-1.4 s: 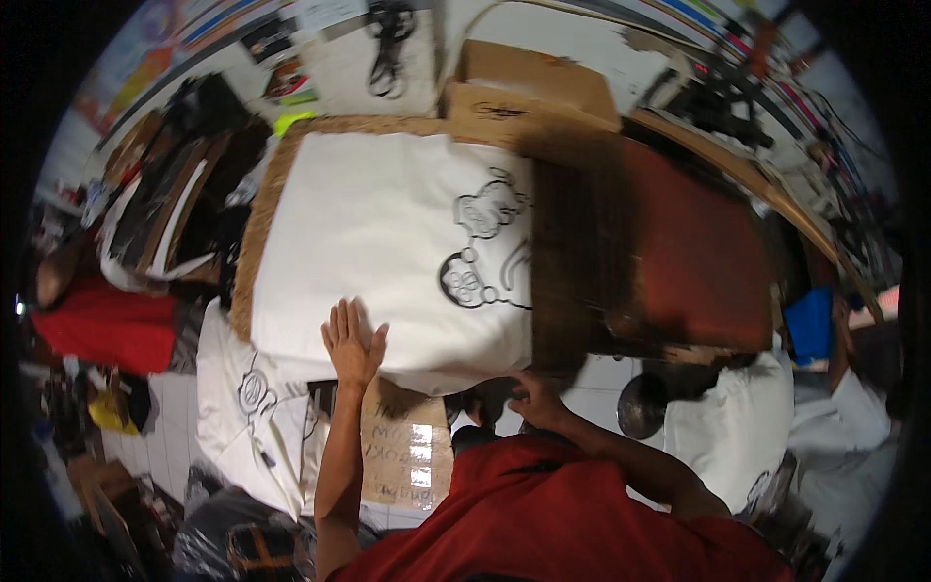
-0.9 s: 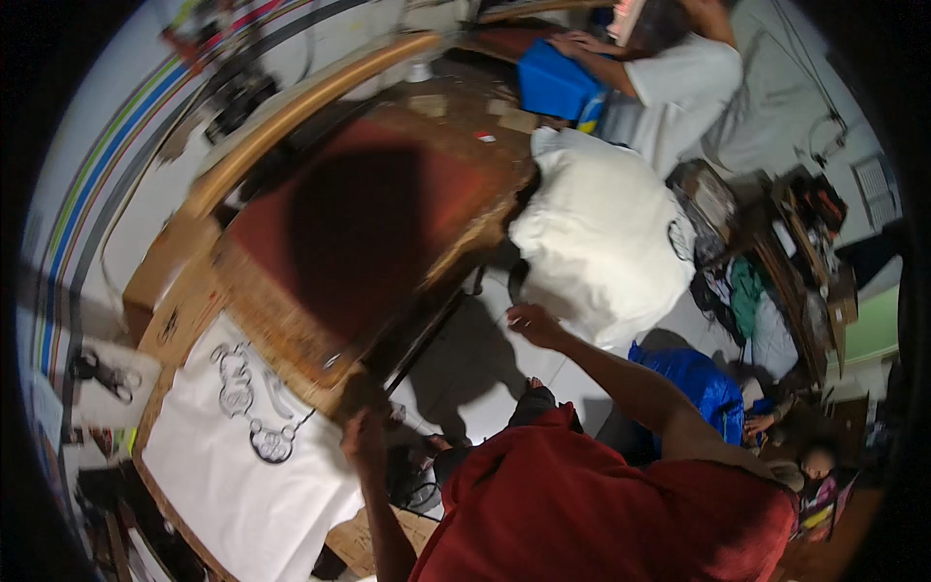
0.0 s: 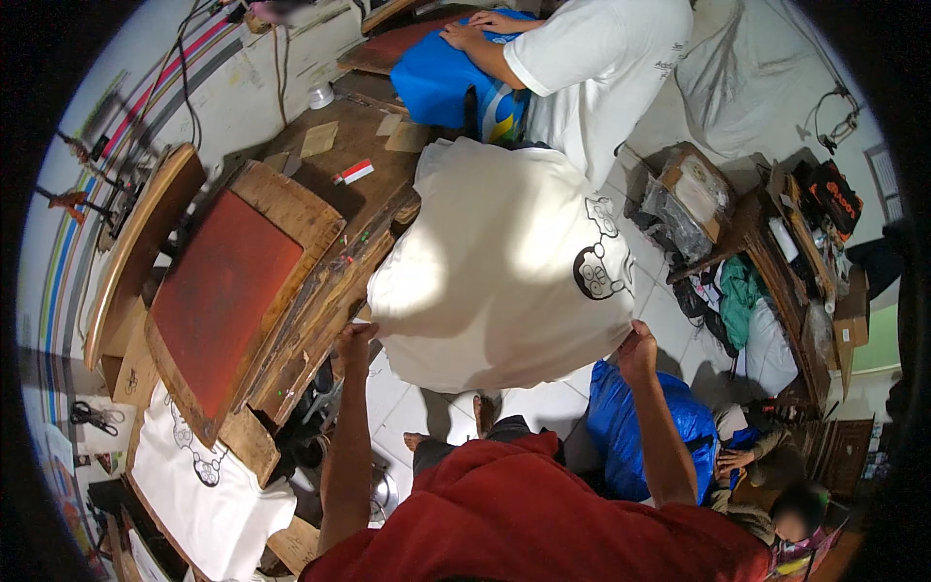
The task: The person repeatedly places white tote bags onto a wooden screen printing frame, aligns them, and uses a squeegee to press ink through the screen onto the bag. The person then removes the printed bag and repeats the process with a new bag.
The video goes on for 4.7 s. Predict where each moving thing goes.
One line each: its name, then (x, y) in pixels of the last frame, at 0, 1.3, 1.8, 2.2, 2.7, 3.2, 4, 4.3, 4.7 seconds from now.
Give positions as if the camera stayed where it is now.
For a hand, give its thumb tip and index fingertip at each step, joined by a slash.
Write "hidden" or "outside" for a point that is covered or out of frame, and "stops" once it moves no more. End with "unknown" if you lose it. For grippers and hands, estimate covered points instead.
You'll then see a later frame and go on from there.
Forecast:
white cartoon-printed shirt: (502, 269) (528, 268) (528, 243) (232, 374) (130, 332) (221, 350) (234, 341) (241, 341) (239, 329)
heat press lid with lever handle: (138, 247) (138, 247) (138, 247) (138, 247) (138, 247) (138, 247) (138, 247) (138, 247) (152, 263)
left hand: (377, 323)/(372, 323) (395, 302)/(389, 303) (374, 340)/(389, 318) (131, 563)/(117, 534) unknown
right hand: (625, 329)/(621, 321) (684, 274)/(675, 241) (741, 71)/(729, 40) (493, 12)/outside (117, 94)/(127, 62) (280, 273)/(270, 251) (334, 346)/(328, 342) (336, 348)/(330, 343) unknown

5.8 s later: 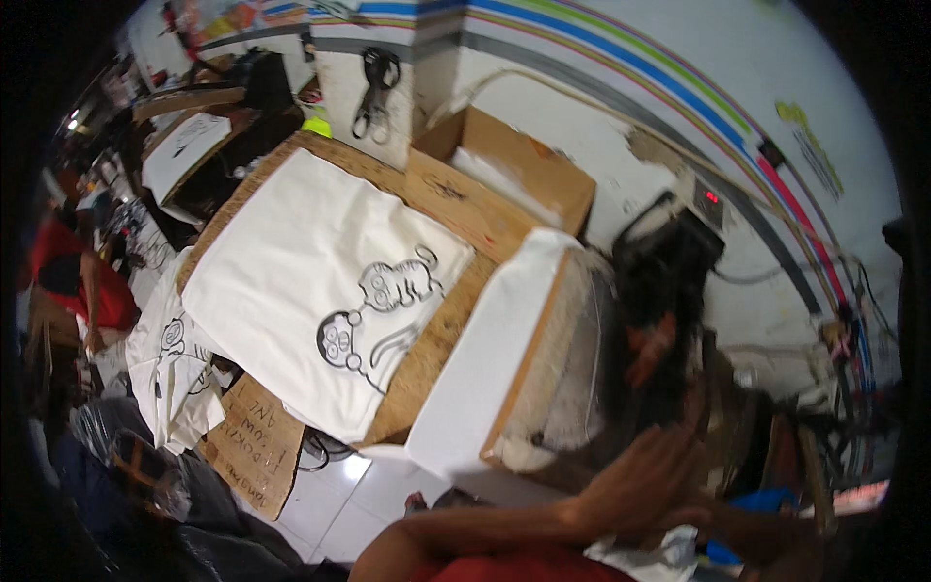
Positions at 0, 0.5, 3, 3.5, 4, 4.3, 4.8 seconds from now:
white cartoon-printed shirt: (480, 364) (480, 364) (542, 398) (511, 406) (337, 471) (257, 323) (280, 139)
heat press lid with lever handle: (589, 371) (595, 364) (698, 365) (708, 359) stops
left hand: (709, 516)/(710, 438) (681, 490)/(683, 457) (409, 440)/(426, 442) (341, 415)/(349, 409) (75, 338)/(73, 303) (99, 181)/(104, 160) (150, 93)/(155, 70)
right hand: (628, 499)/(631, 467) (639, 489)/(642, 457) (861, 367)/(871, 309) (563, 529)/(566, 511) (661, 544)/(716, 487) (472, 327)/(542, 246) (401, 152)/(495, 109)

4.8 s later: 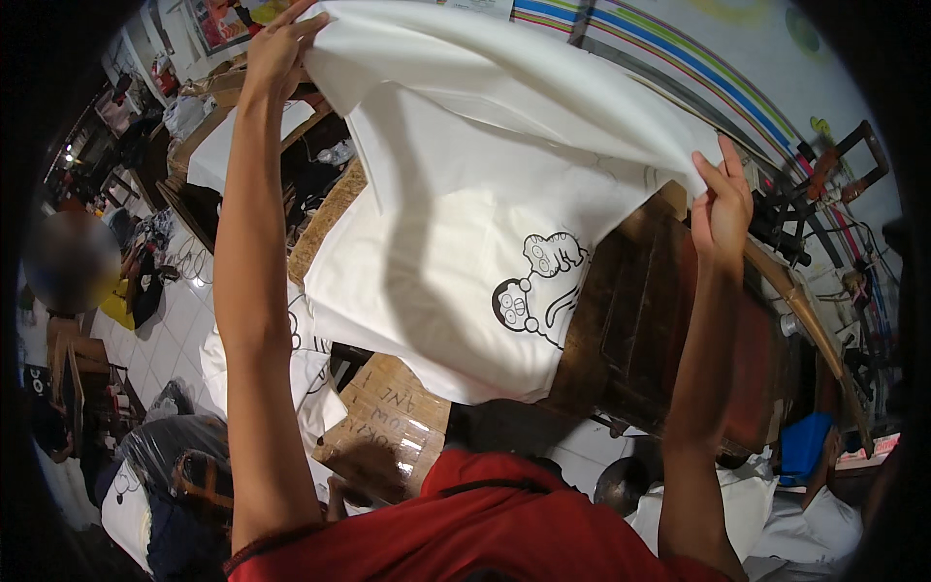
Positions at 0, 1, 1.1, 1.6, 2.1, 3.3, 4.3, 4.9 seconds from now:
white cartoon-printed shirt: (502, 109) (448, 283) (448, 276) (451, 264) (464, 265) (467, 260) (453, 252) (453, 252)
white cartoon-printed shirt: (735, 509) (735, 509) (735, 509) (735, 509) (735, 509) (735, 509) (735, 509) (705, 525)
left hand: (318, 23)/(311, 3) (328, 311)/(323, 287) (327, 313)/(323, 289) (347, 235)/(336, 223) (424, 166)/(416, 162) (404, 137)/(401, 127) (523, 348)/(518, 308) (673, 493)/(674, 485)
right hand: (696, 159)/(715, 139) (525, 399)/(553, 369) (524, 400)/(552, 369) (546, 316)/(570, 295) (561, 237)/(580, 228) (560, 236)/(579, 226) (536, 382)/(526, 350) outside

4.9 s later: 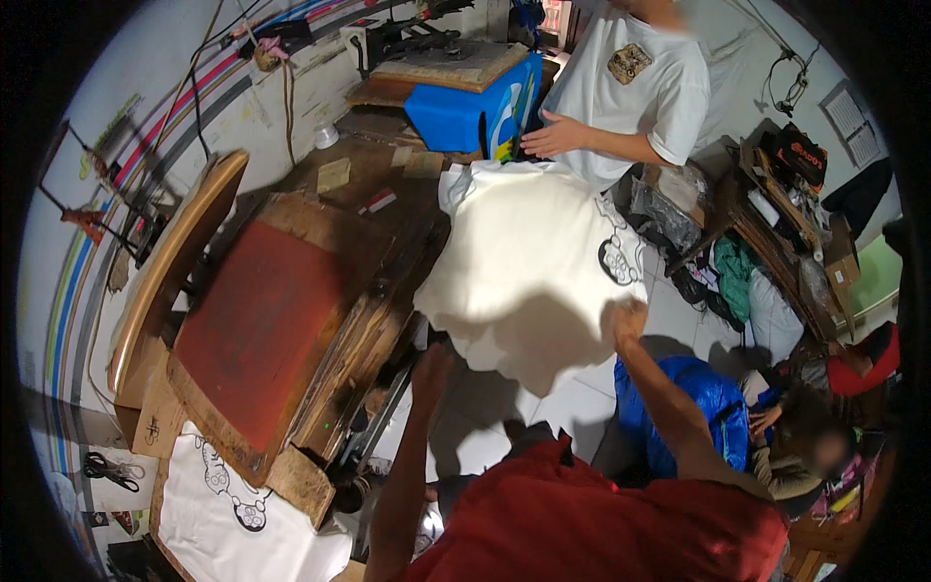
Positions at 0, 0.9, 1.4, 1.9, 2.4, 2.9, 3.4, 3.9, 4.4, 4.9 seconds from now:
white cartoon-printed shirt: (531, 269) (568, 252) (478, 321) (233, 442) (103, 456) (242, 378) (270, 387) (278, 373) (269, 368) (187, 404)
heat press lid with lever handle: (172, 269) (172, 269) (172, 269) (172, 269) (172, 269) (172, 269) (172, 269) (172, 269) (192, 293) (216, 317)
left hand: (447, 357)/(442, 349) (445, 327)/(453, 317) (225, 494)/(197, 456) (102, 511)/(82, 496) (126, 557)/(102, 549) (264, 505)/(251, 495) (301, 540)/(286, 534) (295, 538)/(282, 538) (253, 467)/(236, 473) (123, 368)/(108, 368)
right hand: (613, 302)/(621, 302) (697, 250)/(697, 239) (688, 114)/(686, 85) (302, 95)/(290, 67) (278, 168)/(265, 115) (351, 309)/(344, 302) (387, 346)/(379, 343) (389, 362)/(381, 359) unknown

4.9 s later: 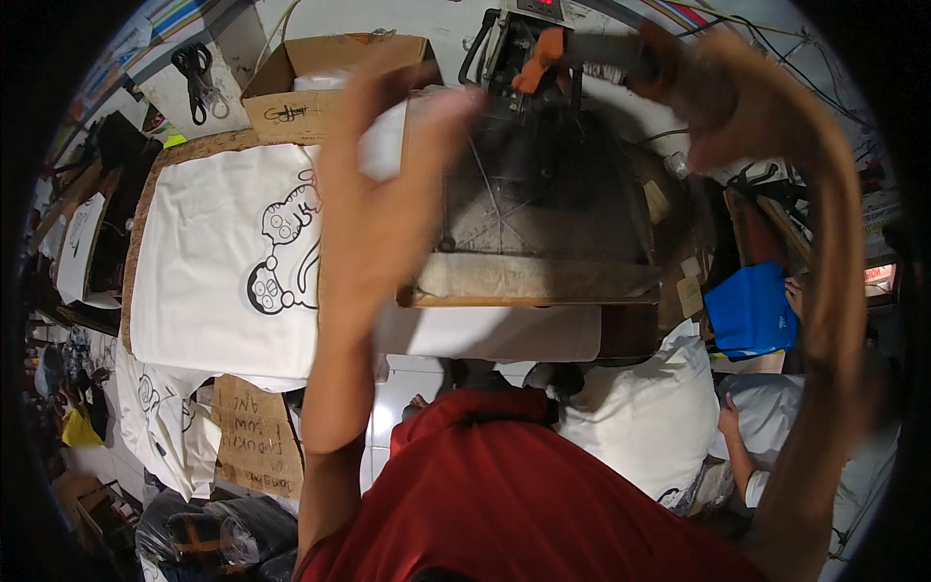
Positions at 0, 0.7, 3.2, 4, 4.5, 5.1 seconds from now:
white cartoon-printed shirt: (487, 332) (487, 332) (461, 256) (338, 325) (139, 318) (119, 188)
heat press lid with lever handle: (531, 204) (487, 182) (562, 127) (562, 108) stops
left hand: (448, 126)/(416, 74) (627, 268)/(598, 195) (364, 333)/(388, 332) (151, 380)/(148, 364) unknown
right hand: (696, 76)/(708, 45) (551, 280)/(552, 247) (756, 61)/(723, 1) (573, 357)/(586, 315) (214, 157)/(264, 79) (163, 165)/(220, 77)

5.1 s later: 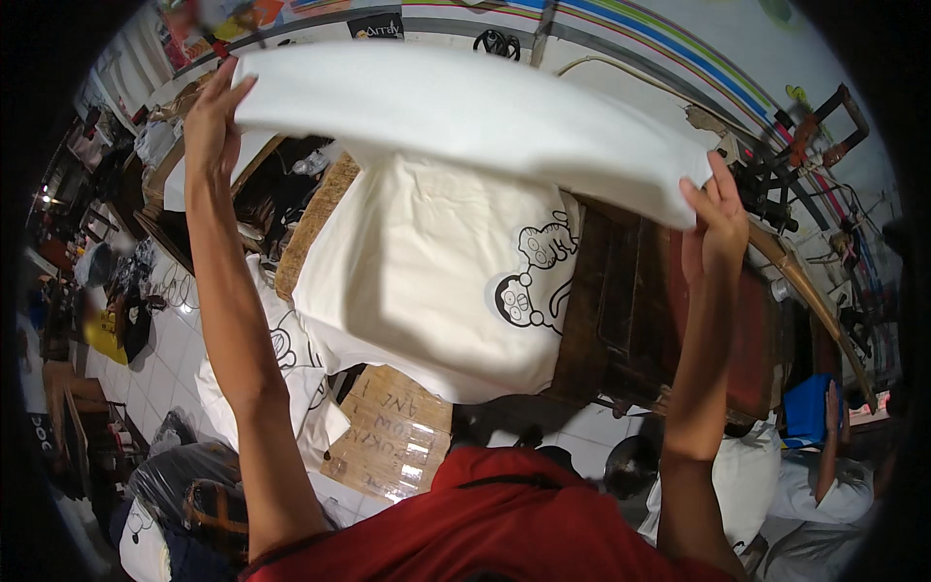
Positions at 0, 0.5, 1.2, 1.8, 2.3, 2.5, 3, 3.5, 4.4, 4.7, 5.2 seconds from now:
white cartoon-printed shirt: (473, 116) (443, 258) (436, 266) (455, 271) stops
white cartoon-printed shirt: (735, 487) (735, 487) (735, 487) (735, 487) (735, 487) (736, 502) (736, 508) (741, 514) (736, 509) (743, 516) (791, 538)
left hand: (248, 78)/(236, 63) (303, 263)/(290, 231) (311, 316)/(305, 288) (446, 324)/(426, 291) (600, 442)/(603, 433) (668, 461)/(670, 455) (684, 443)/(681, 439) (689, 442)/(688, 439) (686, 449)/(684, 446) (703, 456)/(703, 454) (808, 477)/(810, 472)
right hand: (684, 182)/(705, 153) (573, 335)/(599, 299) (524, 400)/(544, 366) (534, 425)/(548, 399) (685, 499)/(686, 495) (706, 556)/(706, 559) (680, 564)/(677, 566) outside outside outside outside

